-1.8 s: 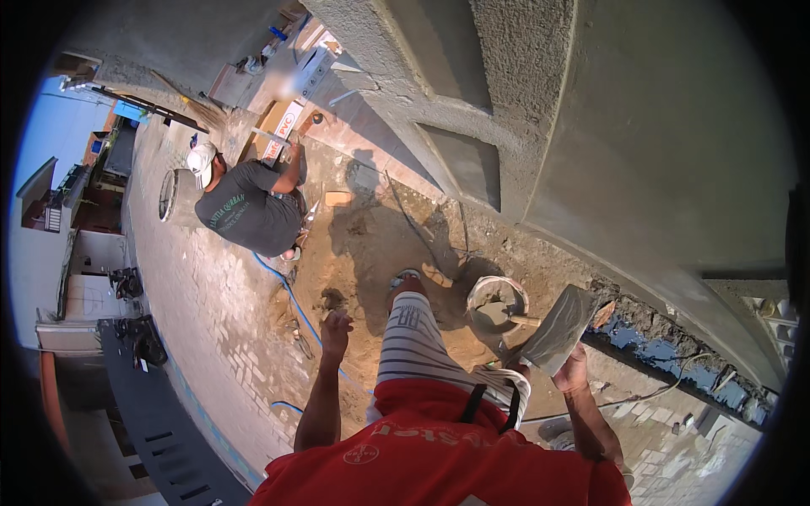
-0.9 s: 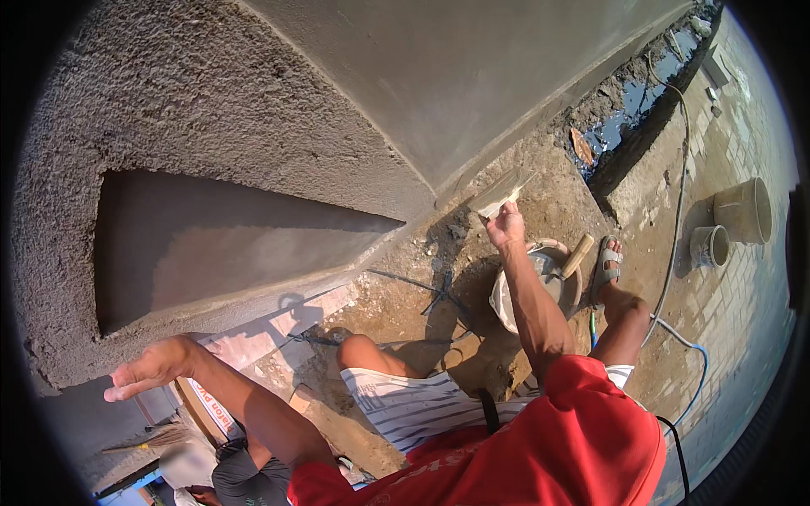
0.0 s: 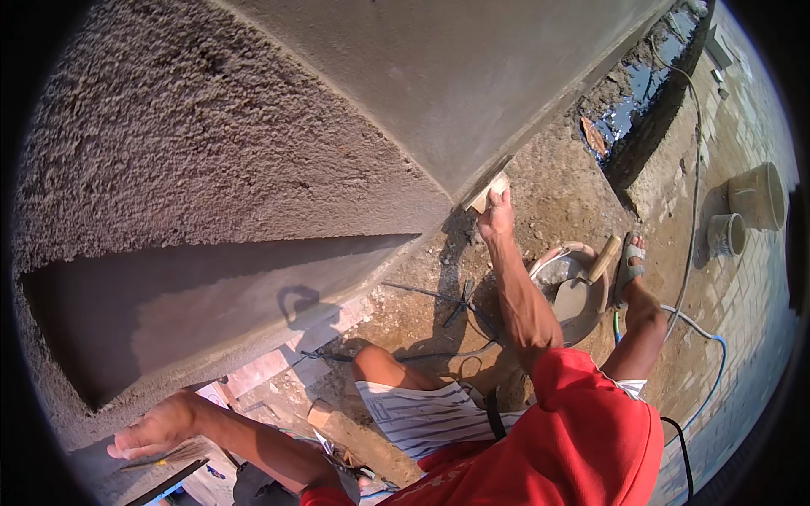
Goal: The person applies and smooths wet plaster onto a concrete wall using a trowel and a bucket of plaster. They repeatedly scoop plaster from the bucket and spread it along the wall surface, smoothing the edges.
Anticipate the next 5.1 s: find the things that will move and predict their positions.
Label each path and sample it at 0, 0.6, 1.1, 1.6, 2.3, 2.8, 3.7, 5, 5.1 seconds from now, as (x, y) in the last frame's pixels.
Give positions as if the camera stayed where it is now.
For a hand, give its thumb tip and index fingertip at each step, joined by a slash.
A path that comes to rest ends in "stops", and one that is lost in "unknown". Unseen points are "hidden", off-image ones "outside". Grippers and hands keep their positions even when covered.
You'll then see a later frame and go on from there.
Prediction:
rectangular plastering float: (489, 186) (515, 176) (518, 163) (483, 227) (456, 215) (473, 224) (445, 235) (485, 207) (481, 203)
left hand: (116, 437)/(111, 442) (113, 436)/(108, 442) (112, 432)/(106, 436) (113, 431)/(106, 436) (112, 435)/(107, 420) (114, 437)/(103, 427) (116, 439)/(116, 418) (112, 436)/(107, 414) (113, 435)/(106, 415)
right hand: (490, 189)/(496, 176) (521, 180)/(523, 172) (522, 167)/(527, 155) (487, 236)/(490, 221) (457, 222)/(468, 210) (477, 230)/(481, 218) (456, 246)/(466, 220) (491, 213)/(494, 200) (488, 207)/(491, 195)

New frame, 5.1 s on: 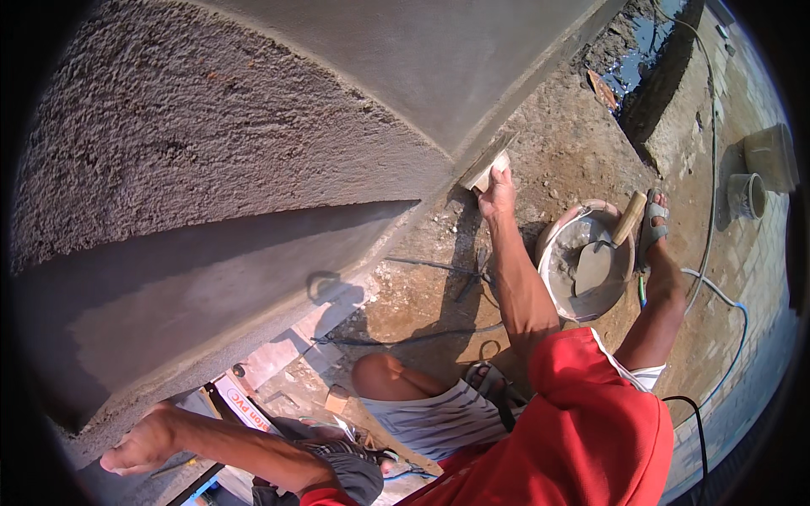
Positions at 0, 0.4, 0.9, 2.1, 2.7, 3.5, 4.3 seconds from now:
rectangular plastering float: (487, 162) (464, 156) (467, 195) (639, 186) (649, 194) (643, 189) (630, 192)
left hand: (111, 453)/(105, 433) (105, 447)/(96, 445) (106, 448)/(96, 442) (420, 224)/(420, 226) (410, 218)/(409, 225) (416, 203)/(414, 201) (421, 249)/(395, 245)
right hand: (495, 166)/(498, 153) (476, 165)/(490, 146) (475, 199)/(476, 185) (658, 215)/(649, 168) (662, 215)/(653, 176) (660, 212)/(649, 176) (648, 215)/(634, 175)

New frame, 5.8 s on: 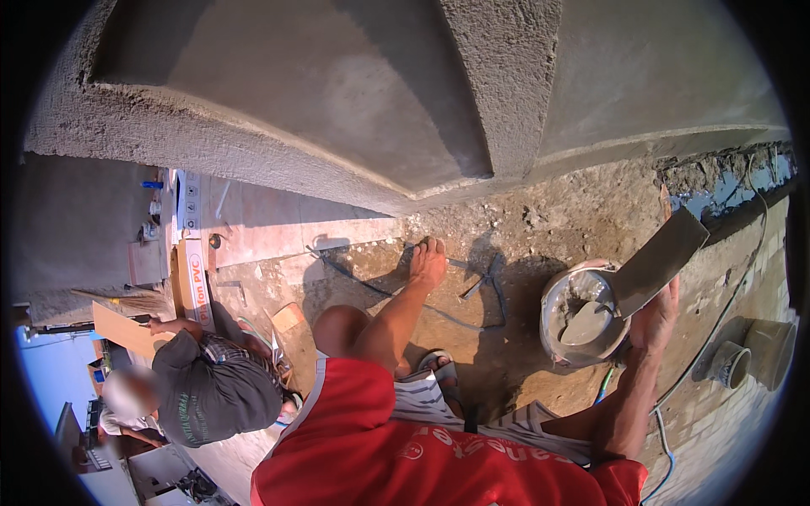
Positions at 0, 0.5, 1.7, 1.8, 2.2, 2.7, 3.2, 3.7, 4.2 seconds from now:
rectangular plastering float: (658, 261) (658, 263) (658, 264) (658, 265) (654, 266) (595, 281) (552, 275) (588, 287) (609, 291)
left hand: (445, 265)/(438, 245) (445, 256)/(431, 238) (429, 254)/(416, 244) (433, 262)/(418, 250) (441, 253)/(420, 229) (460, 314)/(456, 313) (466, 252)/(457, 251) (475, 203)/(474, 203) (422, 211)/(424, 222)
right hand: (661, 281)/(663, 253) (665, 284)/(664, 256) (665, 287)/(662, 260) (665, 286)/(662, 261) (664, 287)/(659, 263) (612, 301)/(601, 266) (564, 300)/(559, 264) (599, 311)/(596, 278) (612, 313)/(610, 281)

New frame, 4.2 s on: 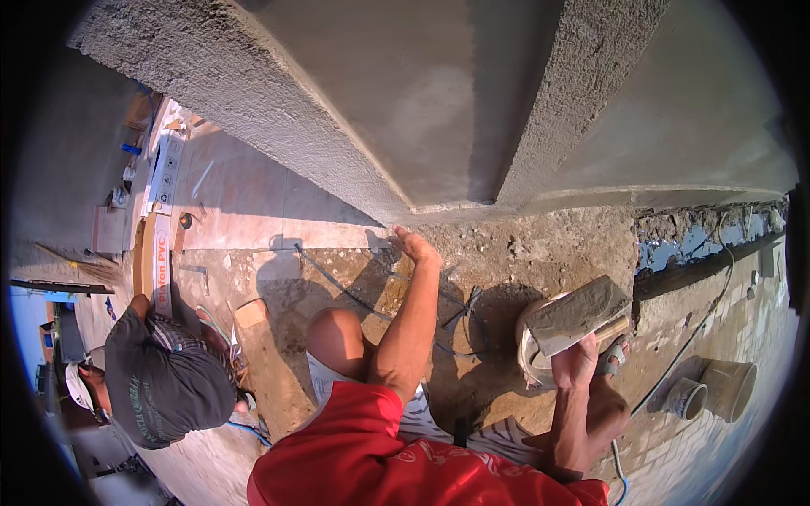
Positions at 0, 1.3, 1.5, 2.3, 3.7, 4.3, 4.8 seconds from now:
rectangular plastering float: (577, 315) (463, 272) (471, 277) (474, 286) (510, 296) (535, 289) (534, 288)
wooden-handled trowel: (609, 329) (609, 329) (566, 341) (586, 342) (594, 356) (608, 319) (604, 319)
left hand: (390, 227)/(388, 239) (430, 289)/(442, 261) (442, 278)/(459, 259) (461, 277)/(479, 268) (483, 298)/(506, 272) (516, 297)/(535, 269) (508, 288)/(529, 267)
right hand: (581, 335)/(577, 306) (564, 325)/(566, 309) (580, 330)/(577, 319) (598, 365)/(597, 365) (612, 387)/(614, 373) (619, 386)/(632, 359) (612, 391)/(630, 365)

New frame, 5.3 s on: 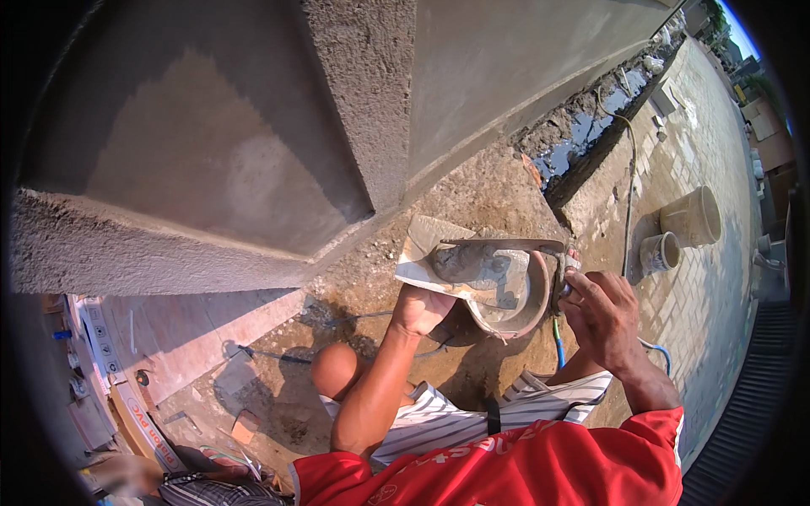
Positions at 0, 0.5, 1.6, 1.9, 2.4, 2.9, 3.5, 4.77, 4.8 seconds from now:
rectangular plastering float: (456, 262) (464, 270) (460, 268) (456, 261) (455, 257) (452, 248) (417, 253) (391, 226) (391, 225)
wooden-handled trowel: (532, 250) (536, 242) (541, 284) stops
left hand: (432, 275)/(447, 247) (428, 280)/(449, 253) (425, 284)/(440, 251) (416, 279)/(432, 244) (416, 284)/(430, 247) (420, 287)/(419, 258) (176, 249)/(101, 261) (165, 225)/(94, 243) (166, 224)/(95, 242)
right hand: (572, 308)/(574, 277) (571, 313)/(579, 281) (512, 302)/(506, 286) (479, 290)/(474, 254) (479, 275)/(460, 241) (471, 261)/(443, 235) (425, 256)/(409, 244) (399, 228)/(400, 220) (399, 227)/(400, 219)

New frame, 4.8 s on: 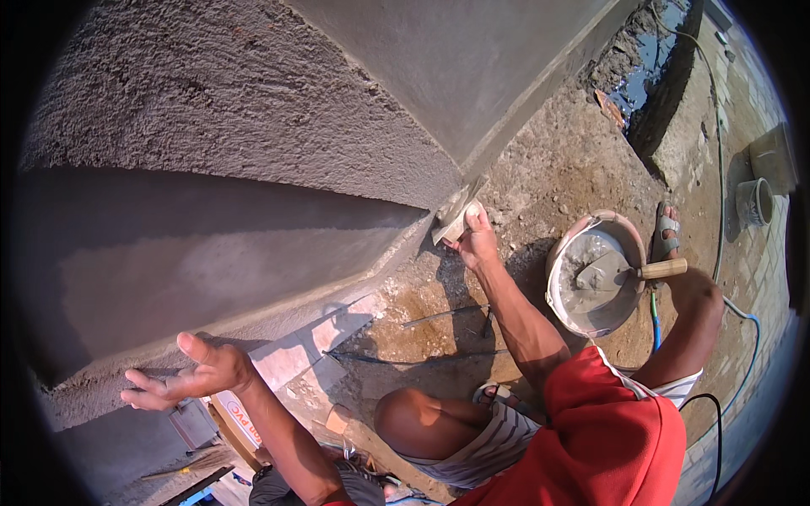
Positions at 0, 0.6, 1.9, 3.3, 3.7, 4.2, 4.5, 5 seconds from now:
rectangular plastering float: (458, 210) (477, 221) (453, 206) (461, 226) (448, 241) (431, 238) (443, 265) (448, 234)
right hand: (467, 212)/(468, 200) (491, 225)/(477, 208) (463, 209)/(464, 199) (473, 236)/(468, 217) (458, 245)/(455, 232) (441, 244)/(443, 228) (457, 270)/(453, 249) (457, 241)/(456, 228)

